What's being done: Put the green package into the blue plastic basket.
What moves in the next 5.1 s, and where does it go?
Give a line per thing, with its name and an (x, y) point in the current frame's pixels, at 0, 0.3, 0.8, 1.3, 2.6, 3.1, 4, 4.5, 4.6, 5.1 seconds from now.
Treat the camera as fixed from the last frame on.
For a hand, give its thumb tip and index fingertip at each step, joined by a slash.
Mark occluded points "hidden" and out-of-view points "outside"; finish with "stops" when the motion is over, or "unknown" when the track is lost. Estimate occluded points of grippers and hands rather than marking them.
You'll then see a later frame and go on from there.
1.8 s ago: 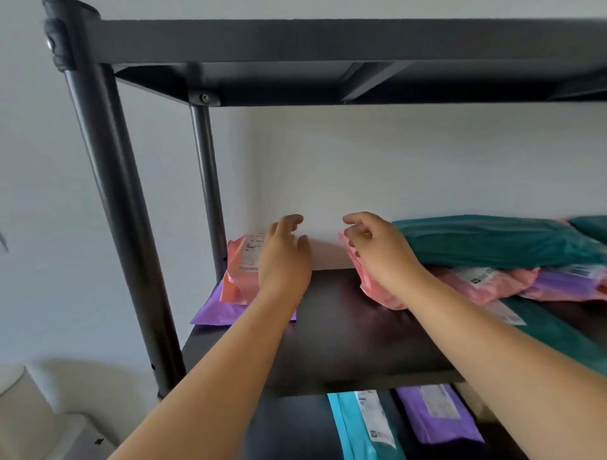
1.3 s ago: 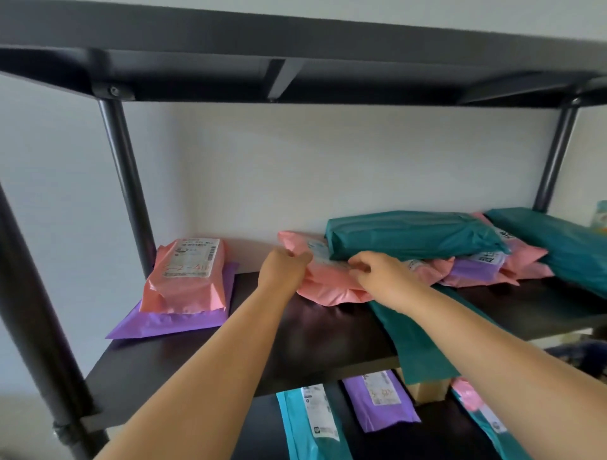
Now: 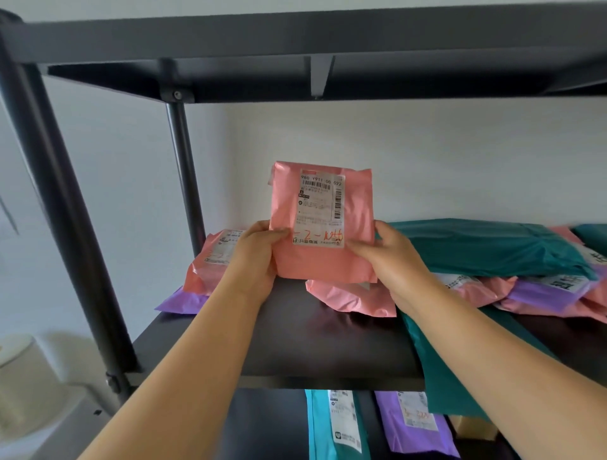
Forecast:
flat pink package with orange handwriting: (322, 223) (298, 220) (294, 215) (277, 214) (280, 275) (303, 287) stops
small pink package with white label: (351, 297) (351, 297) (351, 297) (351, 297) (351, 297) (351, 297) (364, 279) (369, 263) (370, 255) (330, 262)
left hand: (288, 238)/(289, 228) (285, 238)/(289, 229) (285, 233)/(287, 223) (267, 217)/(259, 210) (274, 285)/(281, 285) (298, 259)/(308, 252) (320, 285)/(326, 274) (325, 280)/(325, 290) (326, 268)/(329, 283) (334, 255)/(333, 257)
right hand: (344, 238)/(349, 226) (338, 244)/(345, 223) (338, 242)/(342, 227) (318, 237)/(324, 221) (308, 287)/(319, 274) (337, 250)/(337, 240) (400, 288)/(374, 260) (393, 269)/(397, 270) (389, 265)/(394, 265) (357, 274)/(342, 241)

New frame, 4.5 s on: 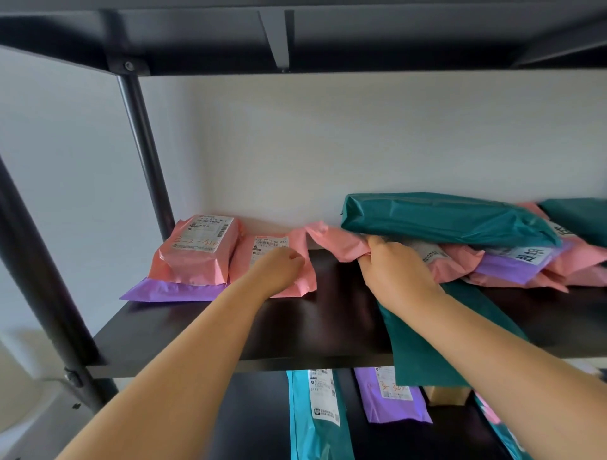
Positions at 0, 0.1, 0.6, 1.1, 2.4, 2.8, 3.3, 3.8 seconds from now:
small pink package with white label: (340, 242) (340, 234) (300, 242) (283, 215) (281, 240) (273, 253) (273, 254) (254, 252)
long green package with handwritten sticker: (448, 220) (448, 220) (448, 220) (448, 220) (448, 220) (448, 220) (448, 220) (422, 228)
left hand: (299, 262)/(300, 271) (300, 249)/(303, 265) (306, 236)/(306, 239) (270, 245)/(273, 221) (223, 240)/(234, 243) (224, 251)/(230, 249) (241, 236)/(242, 240) (356, 213)/(355, 194)
right hand: (366, 248)/(370, 249) (362, 245)/(367, 244) (329, 254)/(314, 221) (312, 223)/(321, 206) (284, 253)/(287, 241) (272, 257)/(275, 252) (272, 236)/(297, 218) (405, 209)/(406, 182)

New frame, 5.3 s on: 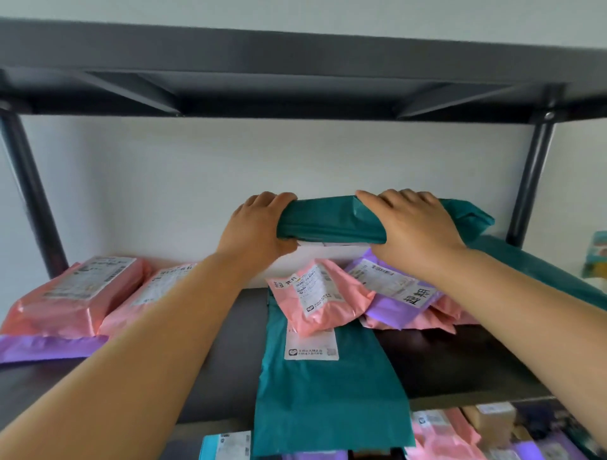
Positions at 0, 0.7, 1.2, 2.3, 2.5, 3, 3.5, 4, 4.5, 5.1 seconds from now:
long green package with handwritten sticker: (375, 219) (401, 230) (355, 274) (316, 298) (309, 292) (303, 275) (315, 295) (315, 301) (430, 324) outside
left hand: (294, 239)/(292, 198) (334, 215)/(312, 237) (324, 228)/(324, 243) (340, 307)/(323, 267) (335, 292)/(307, 265) (304, 234)/(304, 253) (299, 254)/(306, 264) (297, 253)/(304, 262) (411, 292)/(415, 287) outside
right hand: (372, 237)/(358, 188) (410, 219)/(404, 218) (358, 270)/(345, 259) (366, 298)/(335, 241) (355, 279)/(331, 222) (350, 228)/(354, 219) (329, 269)/(330, 244) (327, 267)/(328, 248) (452, 306)/(442, 281) outside

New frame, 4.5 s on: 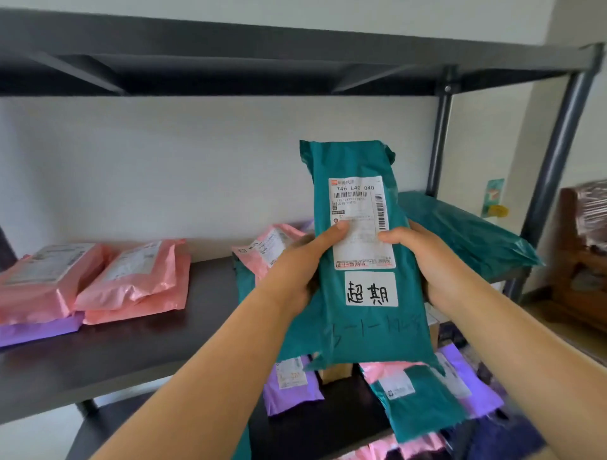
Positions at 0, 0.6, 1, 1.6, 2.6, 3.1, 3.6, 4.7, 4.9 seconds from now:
long green package with handwritten sticker: (365, 254) (525, 321) (587, 362) (575, 406) (538, 399) (528, 396) (516, 406) (511, 375) (511, 375)
left hand: (348, 229)/(352, 228) (551, 311)/(529, 299) outside (600, 357)/(596, 366) (558, 355)/(550, 357) (554, 364)/(541, 362) (555, 381)/(535, 373) (551, 366)/(536, 366) (558, 361)/(546, 361)
right hand: (377, 236)/(371, 221) (580, 324)/(572, 300) outside outside (559, 343)/(563, 351) (558, 359)/(550, 349) (559, 381)/(547, 361) (562, 360)/(548, 345) (568, 361)/(550, 343)

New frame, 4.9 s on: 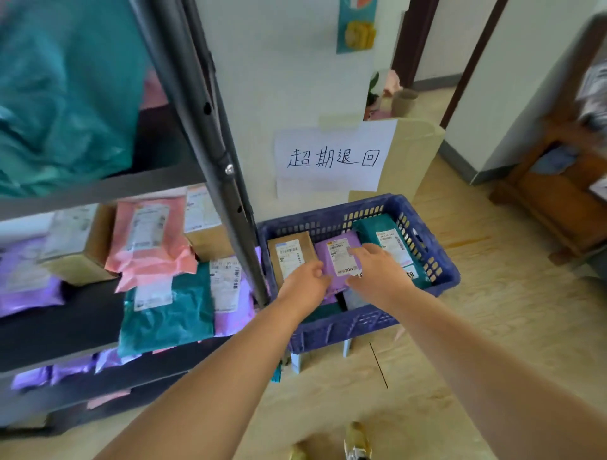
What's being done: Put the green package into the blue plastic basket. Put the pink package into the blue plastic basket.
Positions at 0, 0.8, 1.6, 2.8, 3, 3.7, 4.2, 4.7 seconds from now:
left hand: (331, 277)/(330, 272) (18, 283)/(40, 254) unknown
right hand: (349, 276)/(351, 249) (134, 311)/(93, 231) unknown

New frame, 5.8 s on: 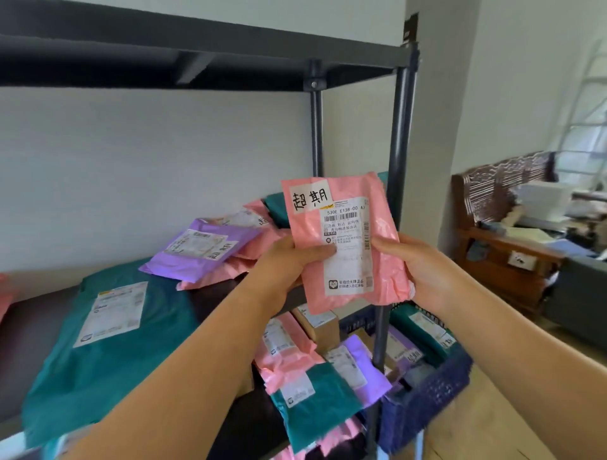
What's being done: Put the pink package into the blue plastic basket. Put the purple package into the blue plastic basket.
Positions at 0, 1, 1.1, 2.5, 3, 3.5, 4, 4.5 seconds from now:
pink package with handwritten sticker: (345, 242) (479, 301) (469, 300) (395, 343) (389, 351) (392, 342) stops
left hand: (332, 254)/(331, 240) (470, 310)/(466, 307) (459, 307)/(456, 306) (394, 347)/(379, 340) (393, 360)/(375, 341) (396, 353)/(380, 338) (409, 339)/(401, 315) (434, 322)/(414, 299)
right hand: (368, 244)/(361, 238) (501, 302)/(495, 302) (488, 301)/(484, 300) (402, 341)/(404, 339) (397, 349)/(400, 345) (403, 338)/(405, 329) (426, 319)/(419, 302) (443, 313)/(431, 291)

